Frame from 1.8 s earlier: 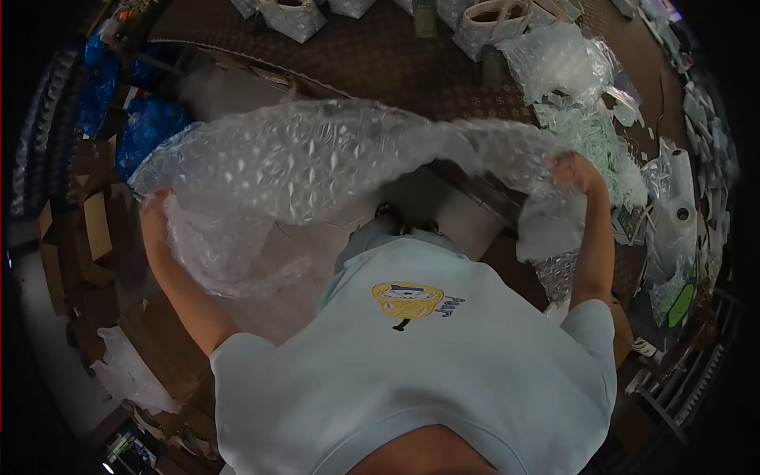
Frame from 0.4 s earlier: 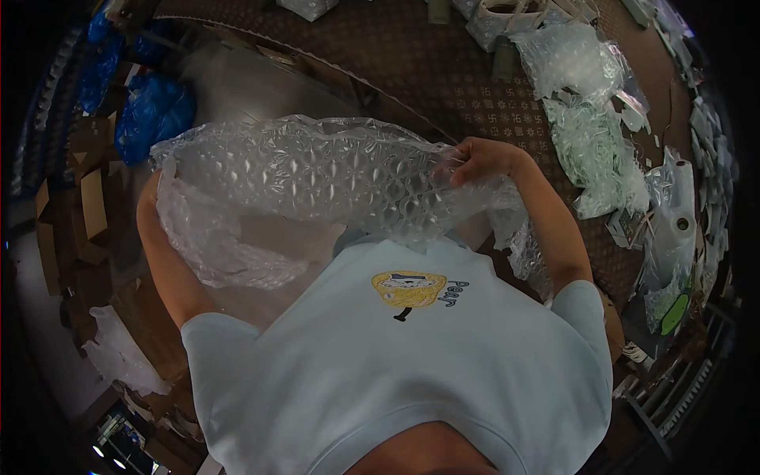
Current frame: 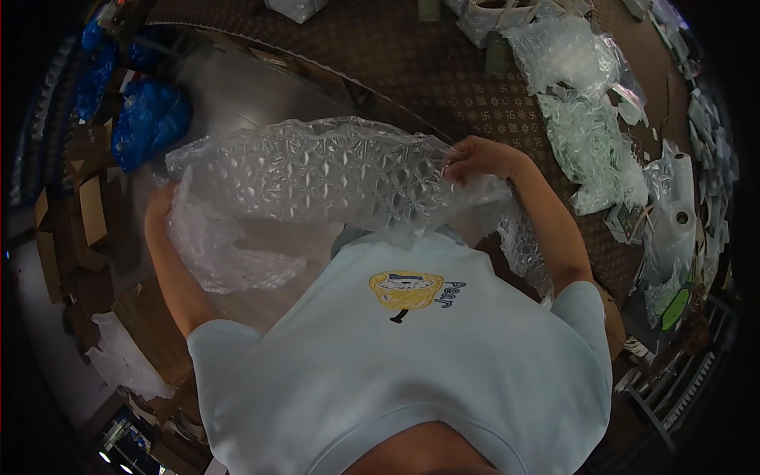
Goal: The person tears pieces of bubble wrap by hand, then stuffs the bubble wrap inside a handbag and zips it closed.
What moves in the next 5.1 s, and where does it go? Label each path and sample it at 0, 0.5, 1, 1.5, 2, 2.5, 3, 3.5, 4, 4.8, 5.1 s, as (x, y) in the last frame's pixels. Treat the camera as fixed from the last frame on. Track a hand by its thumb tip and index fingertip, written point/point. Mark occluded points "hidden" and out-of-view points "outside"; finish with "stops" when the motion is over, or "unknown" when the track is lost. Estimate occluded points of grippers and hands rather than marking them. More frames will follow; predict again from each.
long bubble wrap strip: (356, 172) (442, 213) (496, 180) (421, 163) (414, 175) (467, 230) (476, 251) (490, 224) (472, 166) (430, 171) (468, 209)
bunch of bubble wrap pieces: (223, 249) (286, 206) (308, 156) (285, 195) (249, 201) (297, 167) (374, 183) (367, 190) (272, 158) (232, 197) (295, 143)
left hand: (182, 176)/(177, 176) (412, 195)/(418, 169) (309, 131)/(292, 135) (279, 99)/(288, 97) (223, 103)/(222, 112) (446, 209)/(443, 188) (419, 178)/(415, 173) (432, 174)/(430, 161) (244, 69)/(244, 80) (229, 114)/(209, 101) (442, 208)/(451, 143)
right hand: (449, 180)/(443, 178) (430, 189)/(435, 184) (505, 131)/(511, 142) (477, 210)/(480, 190) (490, 200)/(484, 201) (462, 199)/(466, 191) (449, 222)/(457, 220) (443, 151)/(459, 146) (522, 227)/(530, 201) (496, 185)/(493, 185) (476, 190)/(479, 186)

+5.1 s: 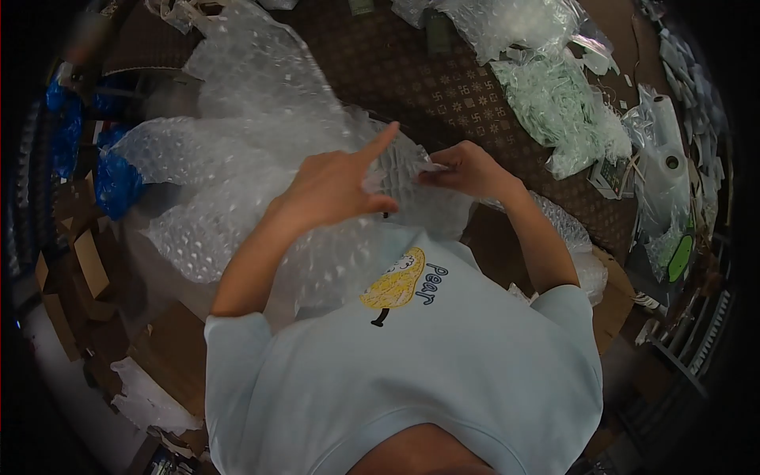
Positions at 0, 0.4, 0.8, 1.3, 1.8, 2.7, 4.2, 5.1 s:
long bubble wrap strip: (422, 202) (466, 230) (465, 140) (446, 148) (419, 174) (434, 223) (424, 182) (442, 228)
bunch of bubble wrap pieces: (232, 178) (324, 188) (330, 179) (267, 183) (215, 196) (330, 185) (233, 199) (350, 155)
left hand: (388, 208)/(388, 138) (390, 157)/(379, 157) (352, 147)/(341, 137) (240, 105)/(242, 107) (176, 123)/(181, 128) (408, 195)/(407, 178) (195, 127)/(195, 124) (410, 197)/(403, 182)
right hand: (429, 180)/(433, 174) (422, 225)/(422, 223) (466, 107)/(477, 116) (475, 199)/(471, 161) (491, 182)/(487, 192) (435, 197)/(433, 190) (492, 203)/(489, 207) (431, 199)/(442, 192)

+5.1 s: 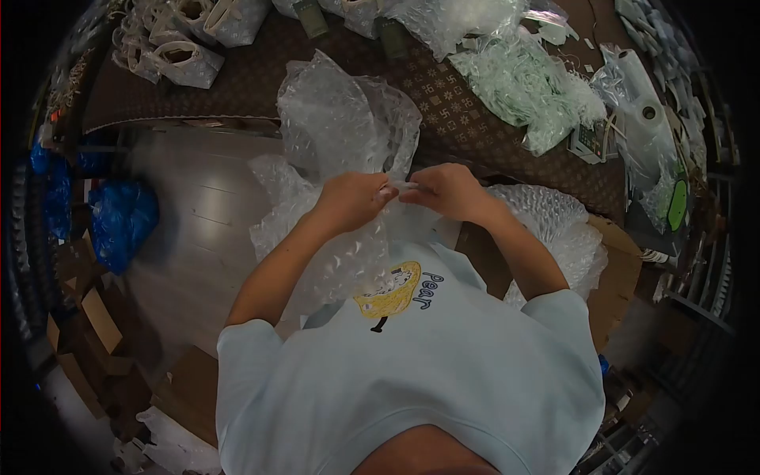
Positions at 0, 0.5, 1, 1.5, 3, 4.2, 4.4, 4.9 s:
long bubble wrap strip: (427, 226) (501, 220) (499, 200) (423, 173) (399, 211) (390, 187) (398, 188) (409, 179)
bunch of bubble wrap pieces: (327, 172) (325, 167) (329, 169) (240, 208) (308, 204) (247, 238) (243, 232) (241, 238)
left hand: (391, 202)/(382, 189) (363, 184)/(354, 184) (381, 202)/(383, 195) (208, 161)/(213, 146) (362, 178)/(363, 171) (191, 177)/(190, 170) (189, 181)/(186, 172) (194, 185)/(173, 160)
right hand: (410, 199)/(420, 191) (388, 228)/(401, 228) (373, 180)/(386, 175) (461, 209)/(461, 173) (381, 177)/(390, 178) (464, 221)/(452, 195) (456, 216)/(442, 196) (450, 181)/(448, 174)

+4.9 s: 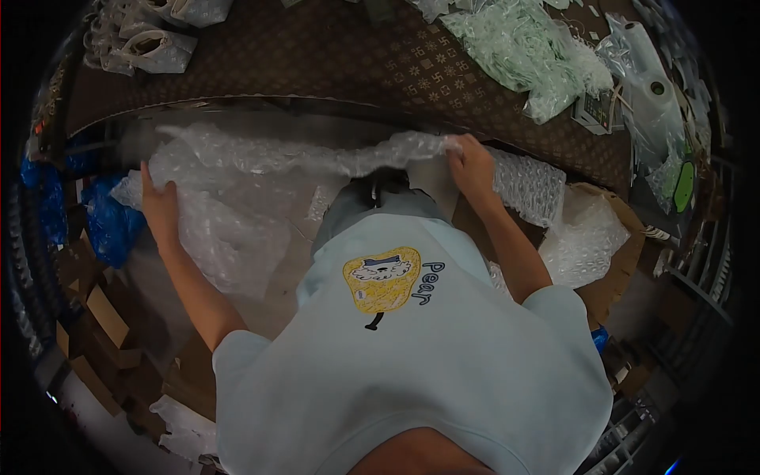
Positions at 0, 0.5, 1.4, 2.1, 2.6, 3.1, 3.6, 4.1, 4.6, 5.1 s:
long bubble wrap strip: (398, 152) (488, 189) (461, 178) (400, 152) (393, 156) (495, 186) (505, 206) (508, 179) (429, 165) (483, 179)
bunch of bubble wrap pieces: (226, 226) (288, 197) (296, 172) (243, 216) (233, 219) (264, 133) (288, 147) (316, 121) (222, 203) (222, 177)
left hand: (172, 178)/(148, 155) (357, 179)/(367, 150) (351, 173)/(352, 159) (194, 154)/(194, 148) (181, 170)/(181, 167) (351, 189)/(361, 137) (329, 161)/(322, 159) (354, 173)/(356, 163) (172, 167)/(171, 165) (278, 187)/(269, 133)
right hand: (445, 152)/(442, 144) (365, 173)/(375, 167) (325, 150)/(335, 146) (452, 190)/(440, 167) (459, 187)/(450, 174) (374, 175)/(373, 167) (380, 209)/(394, 217) (350, 161)/(352, 153) (463, 203)/(467, 168) (412, 163)/(409, 153)

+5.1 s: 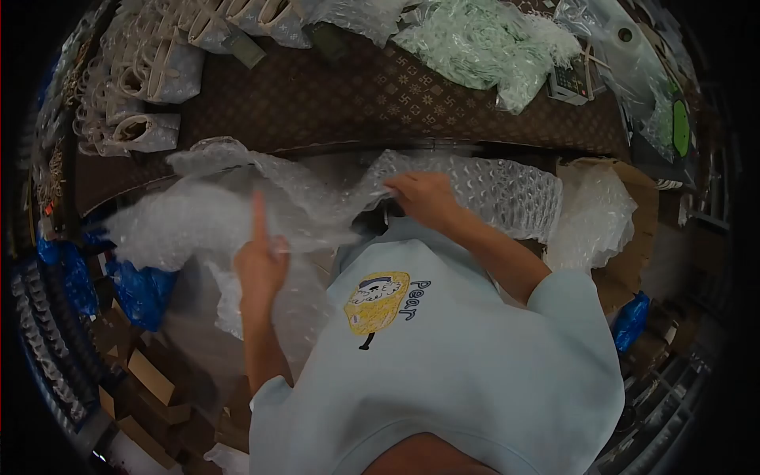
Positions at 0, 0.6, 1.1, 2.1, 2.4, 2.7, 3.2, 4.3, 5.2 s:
long bubble wrap strip: (463, 190) (466, 204) (468, 199) (506, 206) (500, 181) (476, 187) (518, 216) (591, 181) (395, 168)
bunch of bubble wrap pieces: (226, 243) (300, 195) (305, 186) (311, 172) (307, 170) (296, 169) (218, 153) (405, 19) (405, 19)
left hand: (277, 242)/(257, 198) (364, 231)/(354, 190) (358, 215)/(354, 209) (360, 192)/(366, 180) (347, 191)/(356, 174) (335, 189)/(340, 173) (139, 140)/(144, 144) (531, 142)/(557, 102) (172, 186)/(173, 187)
right hand: (394, 191)/(389, 184) (366, 214)/(368, 205) (366, 214)/(367, 210) (372, 200)/(376, 192) (382, 183)/(375, 172) (365, 204)/(349, 186) (455, 190)/(458, 190) (523, 142)/(526, 125) (464, 193)/(472, 163)

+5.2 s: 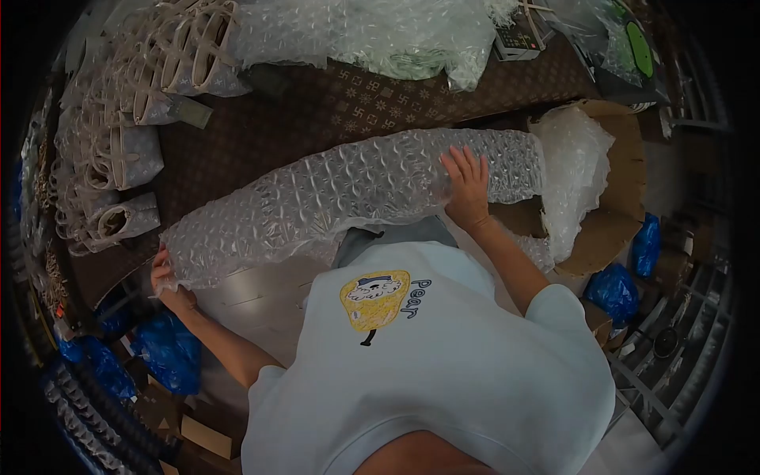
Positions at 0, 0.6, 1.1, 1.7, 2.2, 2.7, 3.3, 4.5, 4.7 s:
long bubble wrap strip: (368, 188) (486, 174) (522, 210) (387, 190) (381, 186) (478, 173) (498, 185) (473, 158) (490, 157)
bunch of bubble wrap pieces: hidden hidden (272, 260) (273, 297) (254, 297) (279, 215) (284, 272) (256, 281) (267, 272)
left hand: (168, 269)/(170, 269) (388, 216)/(388, 173) (257, 178)/(259, 170) (217, 223)/(215, 220) (194, 234)/(188, 224) (406, 217)/(411, 182) (254, 192)/(254, 186) (370, 230)/(354, 164) (387, 206)/(387, 167)
right hand: (443, 188)/(441, 158) (415, 193)/(409, 186) (398, 221)/(397, 217) (457, 215)/(450, 177) (463, 201)/(460, 188) (424, 203)/(422, 195) (403, 221)/(405, 216) (422, 177)/(418, 169) (398, 194)/(396, 186)

